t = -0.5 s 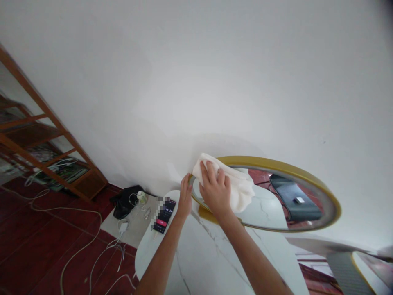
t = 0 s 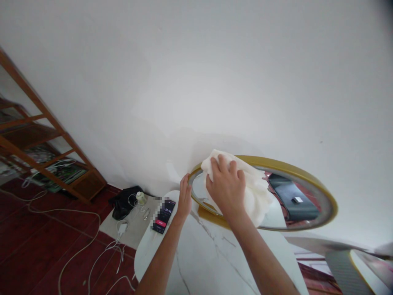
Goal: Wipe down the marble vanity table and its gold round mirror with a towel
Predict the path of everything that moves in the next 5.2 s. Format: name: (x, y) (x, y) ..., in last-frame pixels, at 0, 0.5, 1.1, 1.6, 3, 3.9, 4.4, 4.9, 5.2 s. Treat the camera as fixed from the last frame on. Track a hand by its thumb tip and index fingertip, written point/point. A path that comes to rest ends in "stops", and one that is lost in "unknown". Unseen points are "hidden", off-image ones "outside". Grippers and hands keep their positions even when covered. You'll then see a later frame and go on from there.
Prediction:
white towel: (239, 185) (217, 183) (214, 199) (212, 204) (228, 225) (243, 238) (247, 239) (245, 240) (257, 246)
left hand: (190, 186)/(188, 175) (188, 186)/(188, 176) (188, 193)/(185, 183) (189, 193)/(188, 186) (197, 204)/(201, 203) (199, 208)/(202, 205) (207, 211)/(212, 210) (212, 214)/(217, 213) (216, 215)/(220, 213)
right hand: (212, 173)/(213, 158) (195, 183)/(192, 168) (198, 199)/(192, 187) (198, 205)/(191, 193) (215, 219)/(208, 208) (226, 227)/(219, 217) (231, 230)/(224, 219) (234, 233)/(227, 221) (241, 236)/(234, 223)

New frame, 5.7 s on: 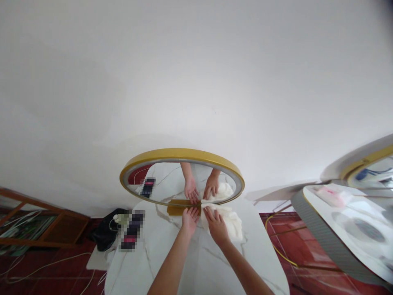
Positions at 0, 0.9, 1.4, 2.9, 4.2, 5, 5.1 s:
white towel: (222, 222) (233, 223) (236, 224) (238, 219) (224, 237) (218, 229) (217, 229)
left hand: (188, 208)/(193, 206) (201, 207)/(206, 205) (205, 206)/(211, 205) (207, 212)/(214, 210) (169, 228)/(170, 214) stops
right hand: (213, 221)/(204, 209) (225, 221)/(219, 205) (230, 221)/(226, 205) (235, 219)/(231, 202) (212, 227)/(217, 215) (205, 226)/(202, 215) (204, 227)/(201, 215)

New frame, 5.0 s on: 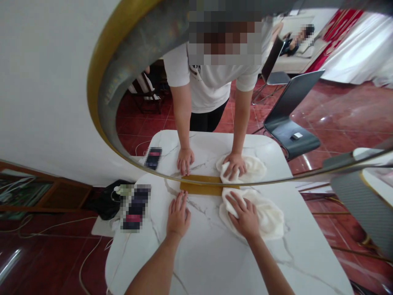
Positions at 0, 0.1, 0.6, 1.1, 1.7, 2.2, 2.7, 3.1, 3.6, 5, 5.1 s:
white towel: (252, 215) (250, 215) (250, 219) (222, 212) (217, 211) (229, 214) (244, 216) (254, 213) (250, 219) (238, 214) (246, 217)
right hand: (231, 209)/(227, 195) (230, 209)/(227, 196) (229, 206)/(231, 192) (204, 211)/(202, 195) (197, 210)/(194, 195) (211, 209)/(208, 195) (225, 206)/(222, 192) (235, 200)/(234, 187) (232, 208)/(229, 194) (220, 204)/(218, 191) (228, 204)/(226, 191)

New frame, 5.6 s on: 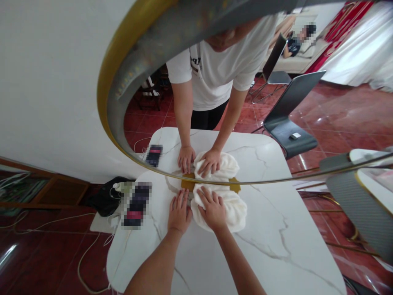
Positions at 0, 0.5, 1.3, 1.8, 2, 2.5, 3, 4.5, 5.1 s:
white towel: (219, 208) (220, 210) (214, 207) (218, 211) (211, 205) (214, 208) (246, 215) (255, 217) (251, 218)
right hand: (201, 204)/(198, 190) (205, 205)/(200, 191) (196, 203)/(192, 190) (200, 205)/(196, 191) (194, 203)/(190, 188) (198, 205)/(193, 190) (227, 205)/(223, 191) (237, 201)/(235, 186) (233, 202)/(232, 187)

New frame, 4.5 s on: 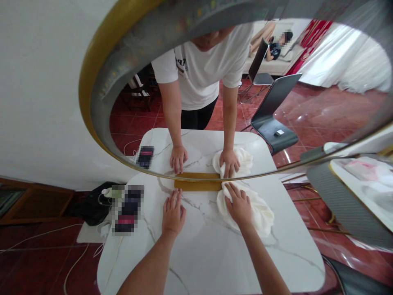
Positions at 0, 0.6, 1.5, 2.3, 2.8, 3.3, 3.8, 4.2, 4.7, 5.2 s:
white towel: (246, 210) (242, 211) (208, 203) (213, 211) (229, 266) (220, 218) (223, 256) (214, 225) (218, 248) (229, 228)
right hand: (228, 197)/(226, 183) (225, 197)/(224, 183) (190, 201)/(185, 187) (195, 210)/(190, 195) (206, 264)/(199, 244) (200, 214)/(197, 199) (202, 256)/(196, 236) (193, 224)/(191, 208) (197, 249)/(192, 230) (208, 225)/(205, 209)

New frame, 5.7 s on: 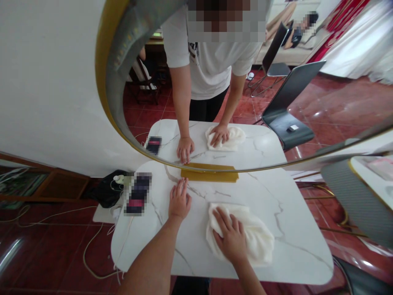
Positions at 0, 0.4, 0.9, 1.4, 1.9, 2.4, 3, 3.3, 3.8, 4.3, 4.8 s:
white towel: (241, 234) (244, 235) (247, 221) (270, 261) (285, 262) (288, 242) (271, 186) (274, 193) (298, 258) (292, 193) (292, 186)
left hand: (187, 194)/(188, 179) (187, 194)/(188, 179) (187, 194)/(188, 179) (188, 193)/(188, 180) (208, 204)/(214, 193) (243, 208)/(251, 197) stops
right hand: (218, 229)/(215, 211) (221, 230)/(218, 213) (225, 215)/(222, 199) (242, 253)/(239, 233) (254, 254)/(251, 233) (260, 236)/(255, 215) (249, 182)/(247, 170) (252, 190)/(250, 176) (267, 255)/(265, 232) (268, 187)/(265, 175) (270, 179)/(267, 169)

